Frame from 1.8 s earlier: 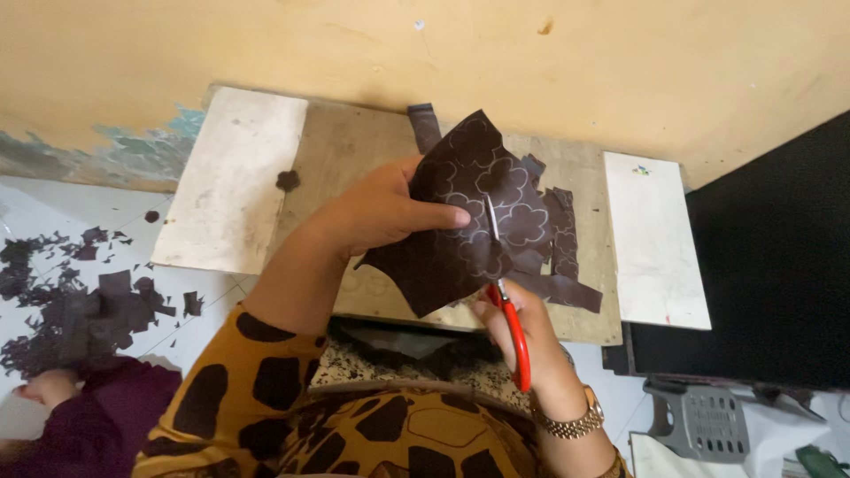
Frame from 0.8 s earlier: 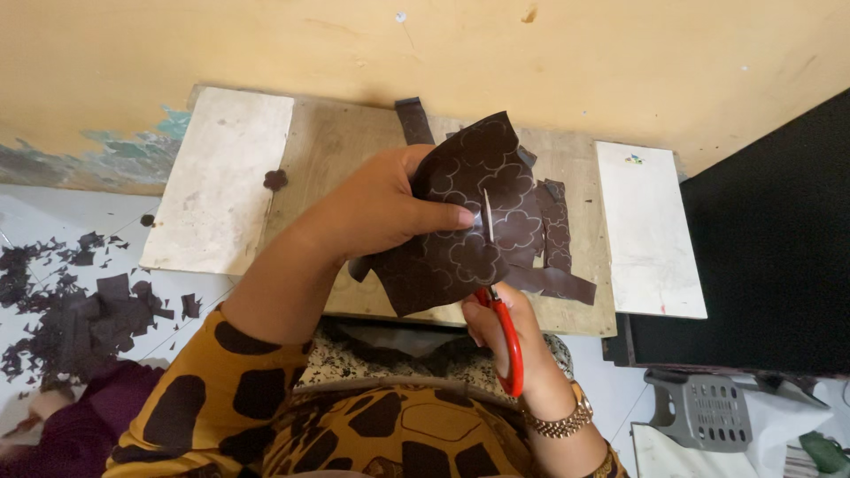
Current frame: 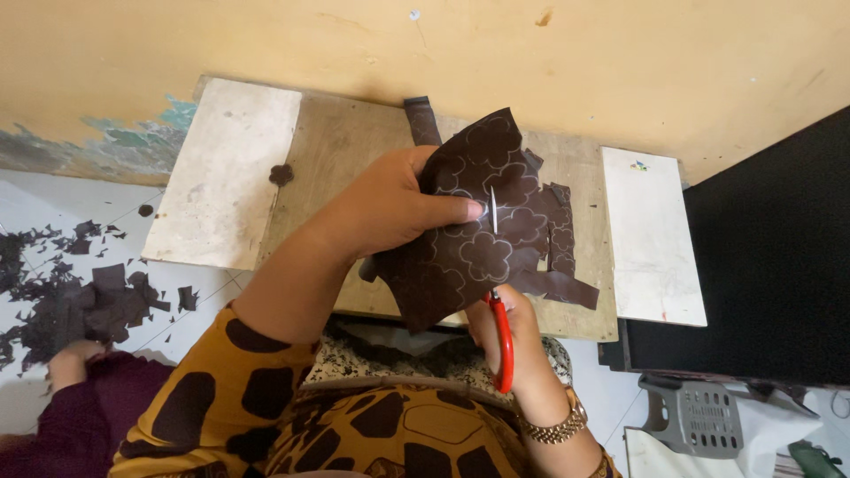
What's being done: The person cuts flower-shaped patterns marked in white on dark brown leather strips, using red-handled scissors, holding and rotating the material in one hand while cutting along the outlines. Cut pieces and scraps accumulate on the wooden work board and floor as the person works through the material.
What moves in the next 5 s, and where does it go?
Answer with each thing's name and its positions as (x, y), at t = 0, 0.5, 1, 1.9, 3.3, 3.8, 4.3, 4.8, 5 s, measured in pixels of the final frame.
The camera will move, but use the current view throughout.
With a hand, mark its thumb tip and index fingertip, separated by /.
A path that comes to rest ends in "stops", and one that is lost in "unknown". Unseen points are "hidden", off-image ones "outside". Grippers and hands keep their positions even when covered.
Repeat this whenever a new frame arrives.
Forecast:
red-handled scissors: (495, 292) (506, 298) (505, 293) (540, 239) (533, 245) (538, 244) (536, 241) (535, 229) (536, 232)
brown leather piece with flower outlines: (464, 223) (475, 229) (473, 227) (492, 190) (484, 195) stops
left hand: (475, 214)/(484, 191) (485, 219)/(494, 198) (481, 219)/(494, 194) (513, 174)/(511, 132) (505, 159)/(505, 141) (501, 151)/(510, 150) (498, 146)/(497, 166) stops
right hand: (478, 301)/(470, 310) (487, 310)/(480, 317) (488, 302)/(480, 310) (513, 249)/(516, 268) (509, 256)/(506, 270) (508, 243)/(511, 267) (507, 242)/(507, 266) (505, 237)/(509, 257) (504, 235)/(504, 251)

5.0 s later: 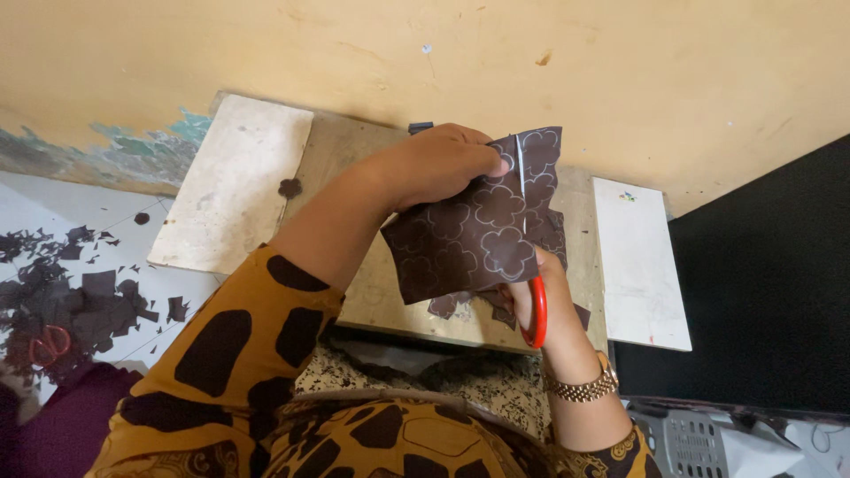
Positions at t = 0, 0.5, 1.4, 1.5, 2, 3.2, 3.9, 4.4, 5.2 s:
red-handled scissors: (530, 252) (533, 240) (524, 240) (527, 243) (528, 249) (521, 242) (514, 233) (596, 153) (634, 134)
brown leather piece with flower outlines: (478, 216) (487, 217) (483, 223) (485, 225) (486, 232) (470, 229) (451, 230) (498, 167) (513, 156)
left hand: (501, 165)/(494, 184) (514, 165)/(507, 183) (508, 175)/(508, 192) (508, 177)/(501, 199) (510, 174)/(479, 199) (505, 180)/(493, 199) (492, 178)/(476, 191) (390, 73)/(483, 112) (452, 36)/(513, 73)
right hand: (499, 254)/(499, 269) (510, 249)/(501, 268) (506, 259)/(489, 250) (517, 267)/(502, 250) (509, 273)/(488, 262) (505, 250)/(492, 270) (494, 244)/(496, 268) (538, 171)/(536, 156) (563, 143)/(570, 112)

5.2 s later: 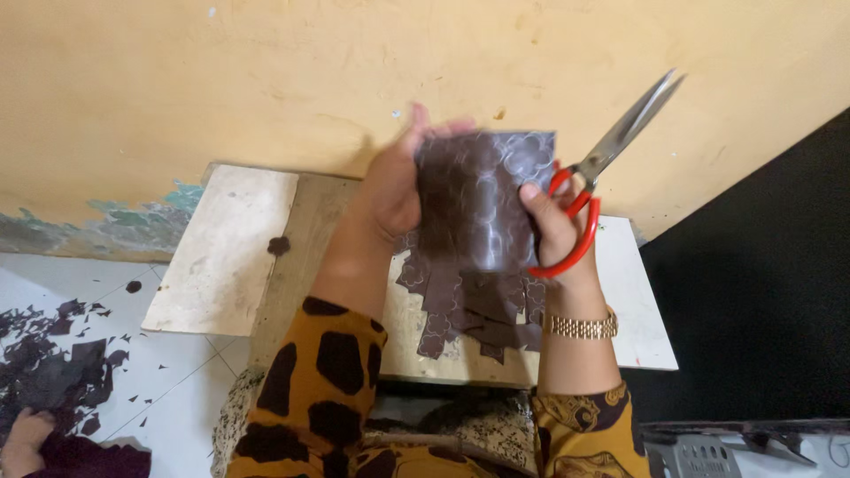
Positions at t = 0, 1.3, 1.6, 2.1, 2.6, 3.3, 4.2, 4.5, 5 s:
red-handled scissors: (586, 173) (500, 238) (500, 240) (498, 241) (494, 245) (499, 244) (510, 242) (508, 240) (519, 246)
brown leather piece with flower outlines: (483, 199) (462, 118) (463, 118) (463, 120) (457, 122) (474, 137) (493, 147) (490, 148) (490, 156)
left hand: (418, 102)/(475, 128) (457, 157)/(480, 146) (456, 162)/(476, 139) (453, 163)/(473, 141) (450, 167)/(474, 145) (462, 182)/(474, 169) (478, 193)/(487, 194) (481, 196)/(495, 211) (431, 165)/(461, 154)
right hand: (526, 185)/(528, 158) (491, 260)/(474, 263) (490, 263)/(478, 277) (489, 255)/(485, 286) (475, 253)/(476, 286) (484, 251)/(481, 285) (501, 241)/(482, 280) (496, 239)/(478, 279) (502, 250)/(499, 281)

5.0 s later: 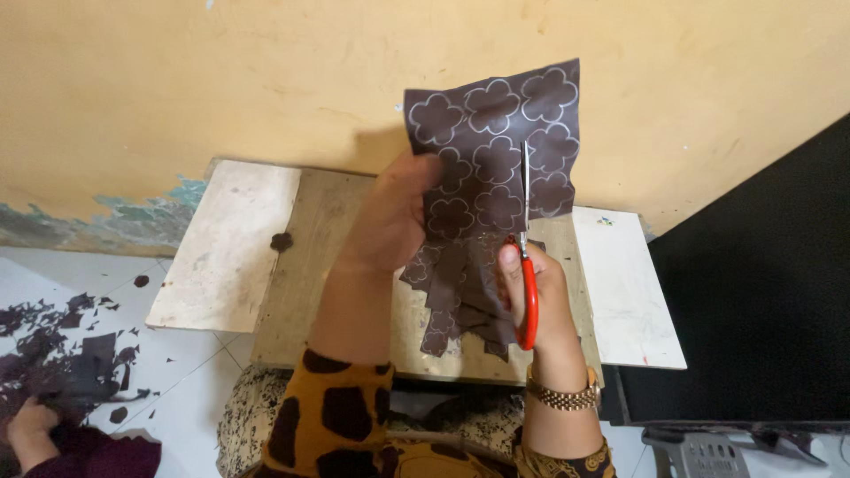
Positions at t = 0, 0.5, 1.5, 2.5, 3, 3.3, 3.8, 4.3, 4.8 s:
red-handled scissors: (525, 244) (510, 250) (506, 257) (505, 253) stops
brown leather piece with flower outlines: (494, 153) (501, 158) (492, 173) (489, 169) (483, 169) (485, 180) (491, 186) stops
left hand: (434, 162)/(465, 150) (492, 145)/(487, 135) (493, 180)/(481, 158) (488, 179)/(476, 158) (484, 180)/(471, 157) (478, 179)/(470, 161) (482, 179)/(472, 161) (482, 183)/(476, 171) (482, 179)/(476, 169)
right hand: (507, 248)/(504, 280) (497, 256)/(485, 282) (477, 273)/(472, 273) (474, 267)/(472, 282) (474, 266)/(471, 282) (474, 270)/(480, 283) (481, 268)/(486, 287) (480, 272)/(481, 277) (486, 268)/(487, 285)

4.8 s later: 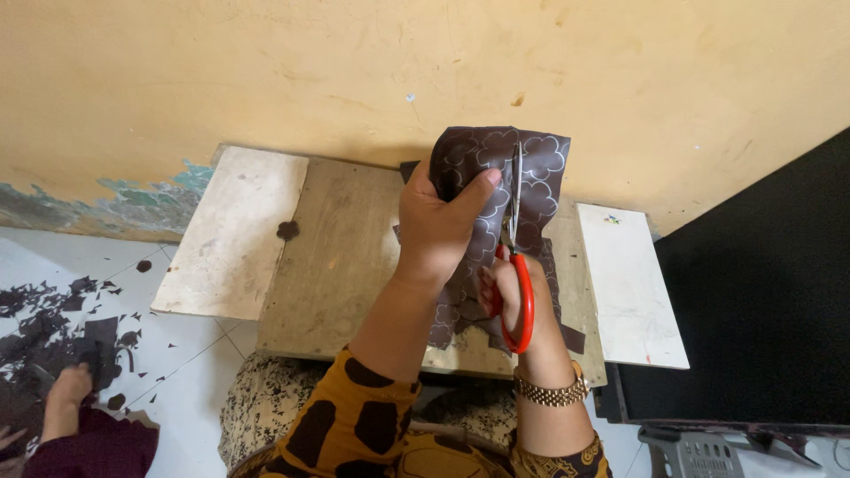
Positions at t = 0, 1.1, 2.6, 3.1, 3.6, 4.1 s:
right hand: (493, 262)/(493, 279) (480, 259)/(476, 281) (501, 257)/(483, 287) (517, 246)/(486, 282) (508, 244)/(486, 289) (509, 245)/(485, 287)

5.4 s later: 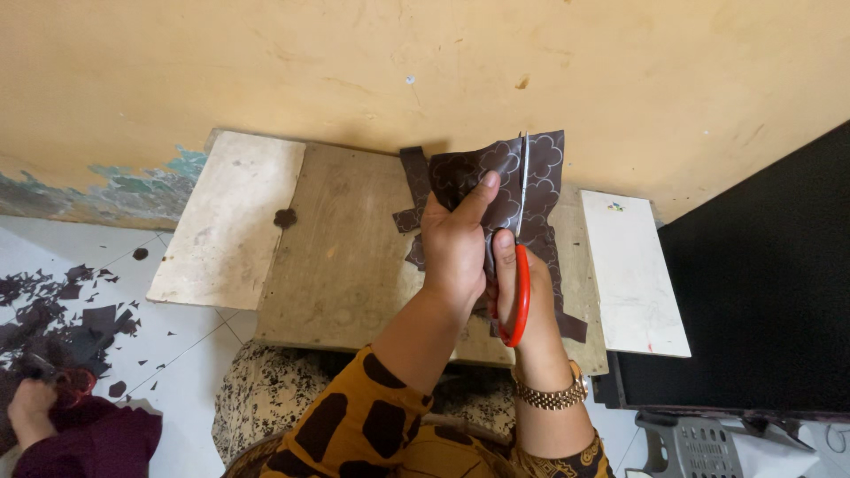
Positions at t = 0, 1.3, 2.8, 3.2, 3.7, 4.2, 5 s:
red-handled scissors: (518, 236) (523, 234) (514, 235) (553, 229) (602, 225) (516, 254) (520, 258)
brown leather piece with flower outlines: (501, 189) (505, 205) (465, 203) (488, 190) (533, 180) (468, 127) (505, 141)
left hand: (488, 178)/(481, 168) (500, 186)/(497, 179) (480, 190)/(478, 178) (467, 168)/(486, 170) (521, 219)/(533, 207) (463, 168)/(476, 150) (487, 184)/(476, 180)
right hand: (507, 234)/(492, 277) (520, 236)/(488, 268) (507, 231)/(494, 277) (497, 236)/(495, 230) (542, 232)/(542, 215) (488, 274)/(479, 274) (515, 278)/(489, 287)

